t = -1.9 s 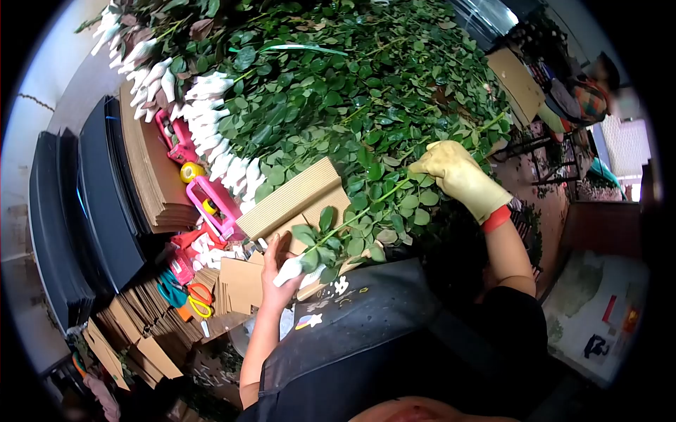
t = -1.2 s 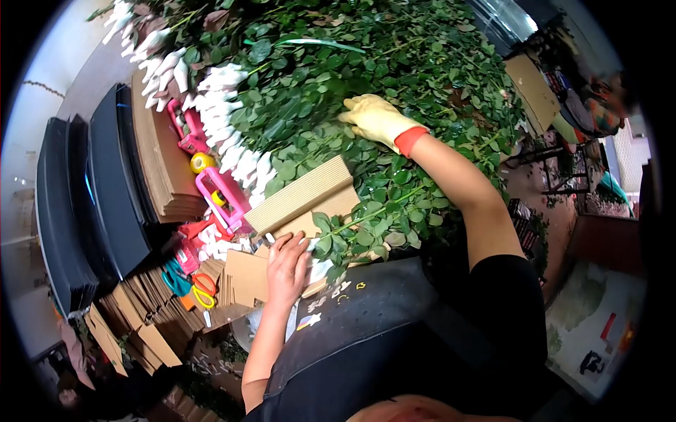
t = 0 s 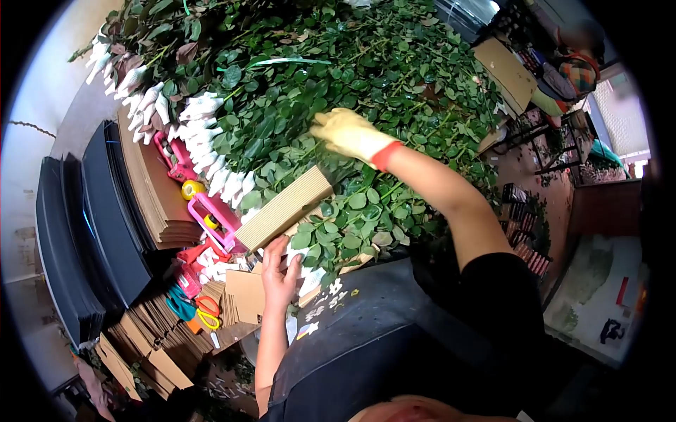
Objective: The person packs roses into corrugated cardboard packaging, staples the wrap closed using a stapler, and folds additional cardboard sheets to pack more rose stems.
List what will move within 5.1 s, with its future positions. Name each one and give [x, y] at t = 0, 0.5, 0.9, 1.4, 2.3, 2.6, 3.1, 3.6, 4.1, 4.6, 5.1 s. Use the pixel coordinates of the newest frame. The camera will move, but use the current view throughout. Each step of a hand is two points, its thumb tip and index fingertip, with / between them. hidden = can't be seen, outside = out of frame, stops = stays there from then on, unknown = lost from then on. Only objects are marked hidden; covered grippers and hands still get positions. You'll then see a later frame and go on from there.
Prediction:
long-stemmed rose: [301, 135] [278, 131] [277, 199] [312, 85] [332, 204] [333, 212] [311, 215] [311, 211] [305, 220] stops
white foam bud sleeves: hidden hidden hidden hidden [282, 245] [301, 243] [284, 236] [283, 236] [283, 238] [278, 242] [261, 266]
left hand: [299, 257]/[288, 238] [299, 256]/[286, 238] [299, 256]/[282, 239] [299, 256]/[284, 237] [300, 256]/[285, 237] [295, 260]/[276, 235] [291, 251]/[271, 241] [268, 267]/[263, 267] [275, 257]/[268, 261] [275, 251]/[278, 254] [266, 276]/[265, 279]
right hand: [327, 133]/[323, 129] [348, 98]/[327, 97] [310, 158]/[289, 163] [381, 82]/[354, 76] [388, 171]/[362, 170] [332, 235]/[312, 217] [298, 231]/[302, 219] [298, 228]/[305, 217] [298, 228]/[305, 218] [298, 240]/[301, 221] [304, 258]/[302, 225]

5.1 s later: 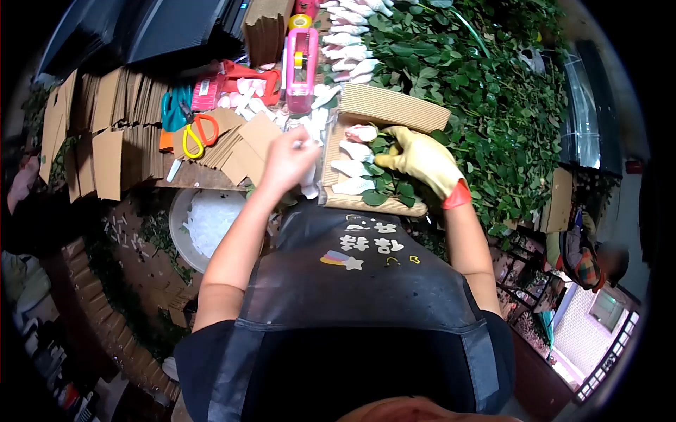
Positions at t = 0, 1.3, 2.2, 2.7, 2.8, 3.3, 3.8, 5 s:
white foam bud sleeves: [308, 135] [298, 201] [297, 206] hidden hidden hidden hidden hidden
left hand: [314, 146]/[308, 148] [314, 175]/[302, 181] [283, 176]/[289, 173] [346, 194]/[319, 144] [354, 194]/[339, 143] [355, 192]/[347, 141] [356, 182]/[347, 141] [360, 154]/[344, 135]
right hand: [378, 161]/[391, 137] [390, 172]/[399, 133] [376, 190]/[381, 187] [370, 189]/[377, 185] [372, 191]/[378, 186] [378, 188]/[380, 184] [375, 177]/[380, 178] [374, 151]/[383, 153]

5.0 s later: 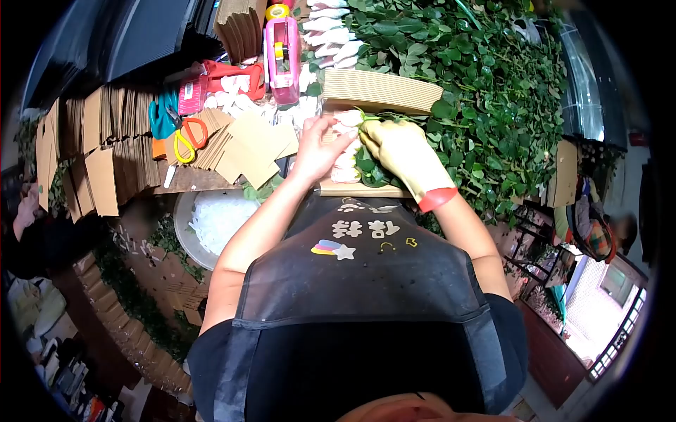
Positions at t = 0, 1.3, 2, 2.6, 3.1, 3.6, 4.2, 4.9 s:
corrugated cardboard wrap: [375, 127] [375, 127] [375, 127] [379, 136] [376, 134] [375, 130] [373, 140] [363, 137]
small cardboard square: [258, 137] [256, 114] [358, 141] [356, 137] [356, 132] [354, 119] hidden hidden
left hand: [352, 140]/[334, 122] [253, 119]/[237, 114] [362, 175]/[371, 117] [357, 168]/[367, 118] [359, 156]/[365, 119] [351, 176]/[367, 159] [357, 172]/[363, 158] [288, 169]/[283, 145]
right hand: [365, 137]/[375, 138] [389, 141]/[391, 111] [377, 155]/[389, 168] [399, 212]/[406, 177] [392, 163]/[388, 156] [385, 141]/[386, 132] [377, 148]/[370, 143] [380, 167]/[359, 141]

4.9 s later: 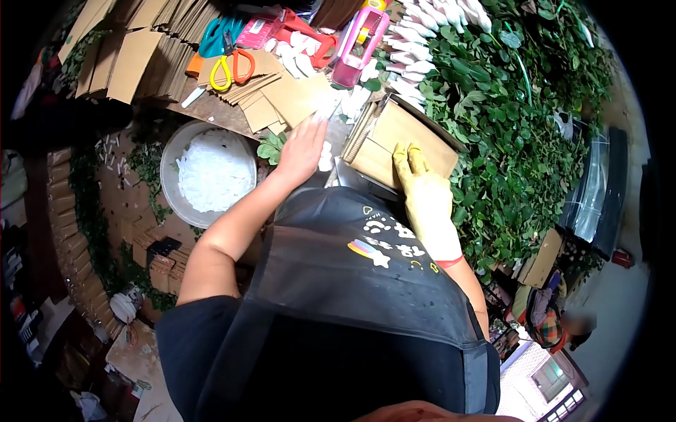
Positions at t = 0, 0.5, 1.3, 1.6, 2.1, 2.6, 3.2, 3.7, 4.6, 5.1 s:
corrugated cardboard wrap: [401, 146] [404, 146] [404, 148] [402, 147] [395, 147] [396, 145] [398, 146] [413, 151] stops
black stapler: hidden hidden [354, 140] [340, 137] [325, 164] [336, 167] [348, 101] [337, 110] [441, 206] [426, 210]
left hand: [316, 143]/[324, 118] [324, 140]/[341, 113] [330, 157]/[341, 135] [326, 161]/[331, 143] [309, 150]/[316, 136] [321, 164]/[328, 149] [334, 86]/[340, 80] [325, 90]/[336, 78] [405, 192]/[435, 151] [406, 191]/[435, 153]
right hand: [410, 177]/[401, 146] [410, 177]/[401, 146] [414, 174]/[402, 145] [414, 174]/[402, 144] [413, 174]/[400, 144] [413, 173]/[401, 142] [409, 175]/[402, 143] [415, 176]/[420, 150] [448, 233]/[458, 216] [434, 236]/[449, 216]

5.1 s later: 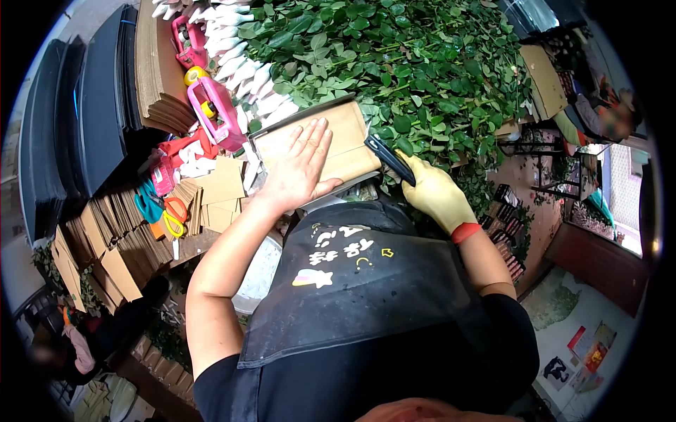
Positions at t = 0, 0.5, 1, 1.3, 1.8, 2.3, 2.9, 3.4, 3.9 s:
black stapler: [391, 160] [389, 157] [395, 151] [397, 151] [396, 152] [395, 146] [397, 144] [425, 144] [309, 173]
left hand: [339, 180]/[327, 130] [340, 179]/[330, 131] [339, 179]/[343, 140] [339, 179]/[345, 144] [343, 179]/[349, 142] [357, 174]/[359, 140] [357, 173]/[359, 141] [347, 173]/[346, 149] [335, 194]/[310, 148]
right hand: [404, 183]/[404, 152] [390, 177]/[399, 159] [396, 177]/[406, 148] [396, 179]/[392, 147] [402, 175]/[392, 144] [402, 164]/[388, 139] [404, 164]/[396, 138] [435, 162]/[429, 136] [331, 224]/[314, 165]

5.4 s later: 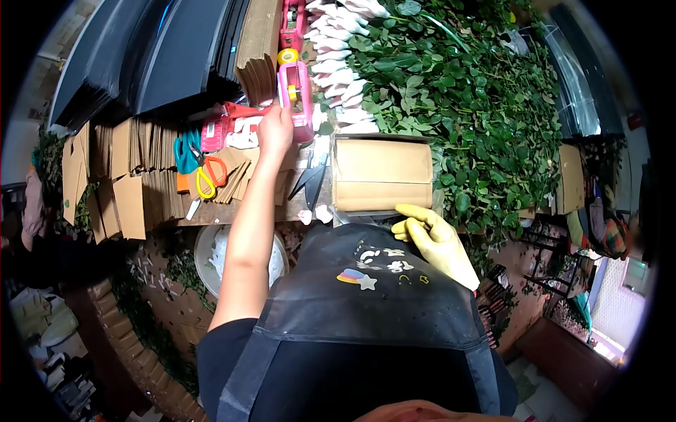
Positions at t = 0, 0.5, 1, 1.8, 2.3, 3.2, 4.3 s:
left hand: [291, 108]/[286, 117] [357, 153]/[351, 164] [312, 149]/[300, 148] [278, 156]/[291, 170] [346, 126]/[349, 122] [441, 127]/[451, 117] [304, 171]/[306, 165]
right hand: [410, 225]/[401, 212] [415, 214]/[405, 206] [405, 209]/[395, 199] [311, 202]/[307, 203] [377, 213]/[358, 219] [422, 208]/[408, 221] [333, 215]/[361, 209]

